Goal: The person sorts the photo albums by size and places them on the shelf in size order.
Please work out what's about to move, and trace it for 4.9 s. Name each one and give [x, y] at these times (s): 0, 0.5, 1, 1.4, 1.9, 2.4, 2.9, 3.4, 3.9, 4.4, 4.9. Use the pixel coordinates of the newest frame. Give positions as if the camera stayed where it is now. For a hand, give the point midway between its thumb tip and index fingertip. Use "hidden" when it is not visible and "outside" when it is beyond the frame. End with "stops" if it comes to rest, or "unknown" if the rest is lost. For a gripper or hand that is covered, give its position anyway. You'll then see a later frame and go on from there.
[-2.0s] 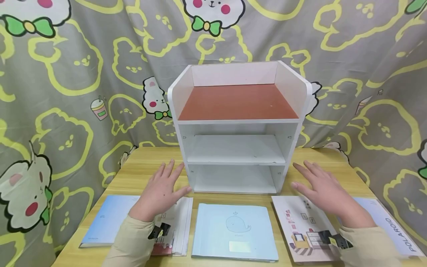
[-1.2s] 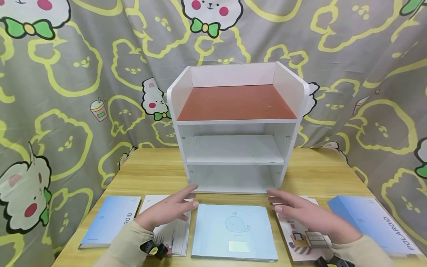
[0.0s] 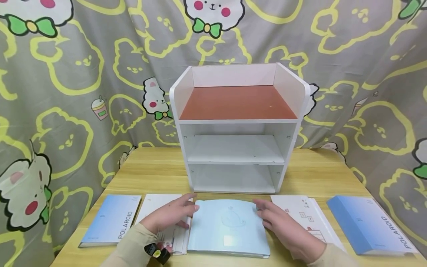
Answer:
light blue whale photo album: [228, 227] [226, 222] [223, 216] [225, 206] [233, 198] [232, 196] [232, 188] [233, 189] [232, 189] [233, 181] [234, 177]
left hand: [198, 202] [198, 201] [201, 199] [199, 191] [202, 193] [203, 195] [202, 191] [204, 194] [207, 220] [210, 212] [213, 205]
right hand: [257, 208] [260, 209] [260, 209] [259, 206] [267, 193] [261, 196] [266, 191] [257, 188] [245, 217] [245, 211] [243, 206]

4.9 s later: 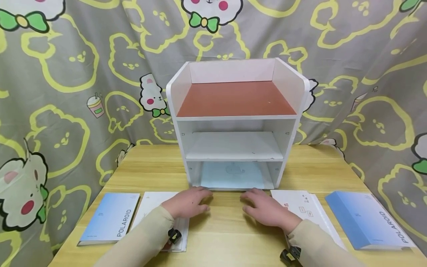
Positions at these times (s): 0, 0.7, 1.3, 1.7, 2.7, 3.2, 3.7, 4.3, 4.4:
white album with room illustration: [308, 214] [308, 214] [308, 214] [302, 220] [256, 223] [242, 221] [245, 221] [243, 217] [243, 216]
left hand: [212, 202] [212, 200] [210, 204] [211, 206] [215, 204] [220, 203] [222, 205] stops
right hand: [242, 204] [243, 201] [281, 205] [287, 214] [240, 216] [223, 214] [233, 209] [269, 191] [268, 191]

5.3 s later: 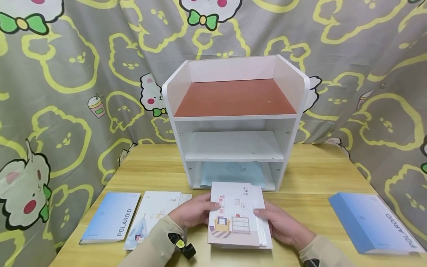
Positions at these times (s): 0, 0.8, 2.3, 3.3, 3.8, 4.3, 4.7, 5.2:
white album with room illustration: [238, 214] [219, 195] [207, 166] [205, 145] [206, 144] [207, 143] [207, 140] [207, 140]
left hand: [224, 203] [202, 178] [186, 163] [186, 160] [182, 161] [184, 173] stops
right hand: [253, 206] [235, 189] [231, 201] [223, 176] [226, 179] [231, 185] [230, 178] [230, 175]

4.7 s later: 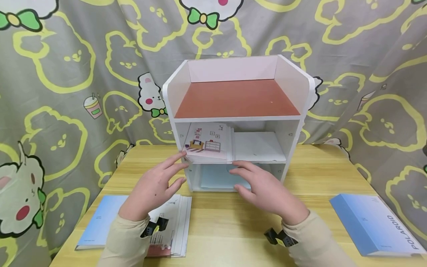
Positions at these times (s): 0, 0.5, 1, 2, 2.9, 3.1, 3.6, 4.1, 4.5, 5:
white album with tent illustration: [169, 225] [169, 225] [169, 225] [165, 225] [191, 222] [198, 223] [217, 224] [237, 225] [243, 225] [241, 224]
left hand: [187, 173] [187, 173] [187, 174] [166, 221] [194, 217] [201, 218] [220, 219] [241, 221] [235, 211] [215, 214]
right hand: [232, 181] [232, 177] [231, 181] [253, 205] [253, 204] [252, 205] [252, 205] [253, 204] [256, 214] [265, 203]

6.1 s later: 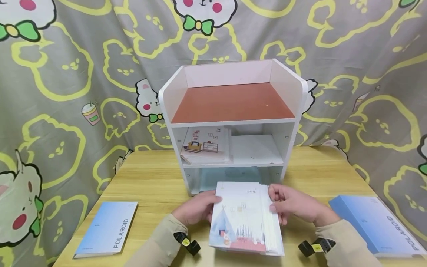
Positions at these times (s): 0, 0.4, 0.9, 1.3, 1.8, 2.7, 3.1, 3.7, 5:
white album with tent illustration: [246, 217] [252, 200] [254, 178] [258, 169] [258, 167] [254, 152] [254, 150] [252, 147] [251, 145]
left hand: [227, 201] [223, 181] [230, 182] [233, 179] [234, 179] [233, 180] [230, 180] [236, 191] [231, 187]
right hand: [275, 208] [282, 189] [282, 171] [286, 168] [269, 209] [251, 196] [263, 189] [271, 188] [268, 186]

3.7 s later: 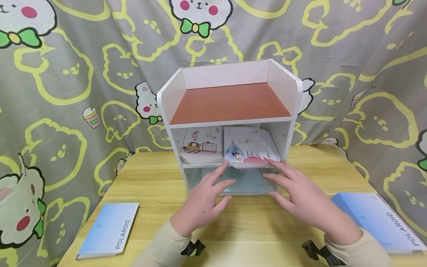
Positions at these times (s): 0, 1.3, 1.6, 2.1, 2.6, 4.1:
blue gradient Polaroid album: [109, 230] [109, 230] [109, 230] [109, 230] hidden [201, 230]
left hand: [234, 190] [229, 186] [197, 191] [150, 205] unknown
right hand: [268, 186] [266, 185] [264, 186] [258, 200] [262, 211] [263, 213]

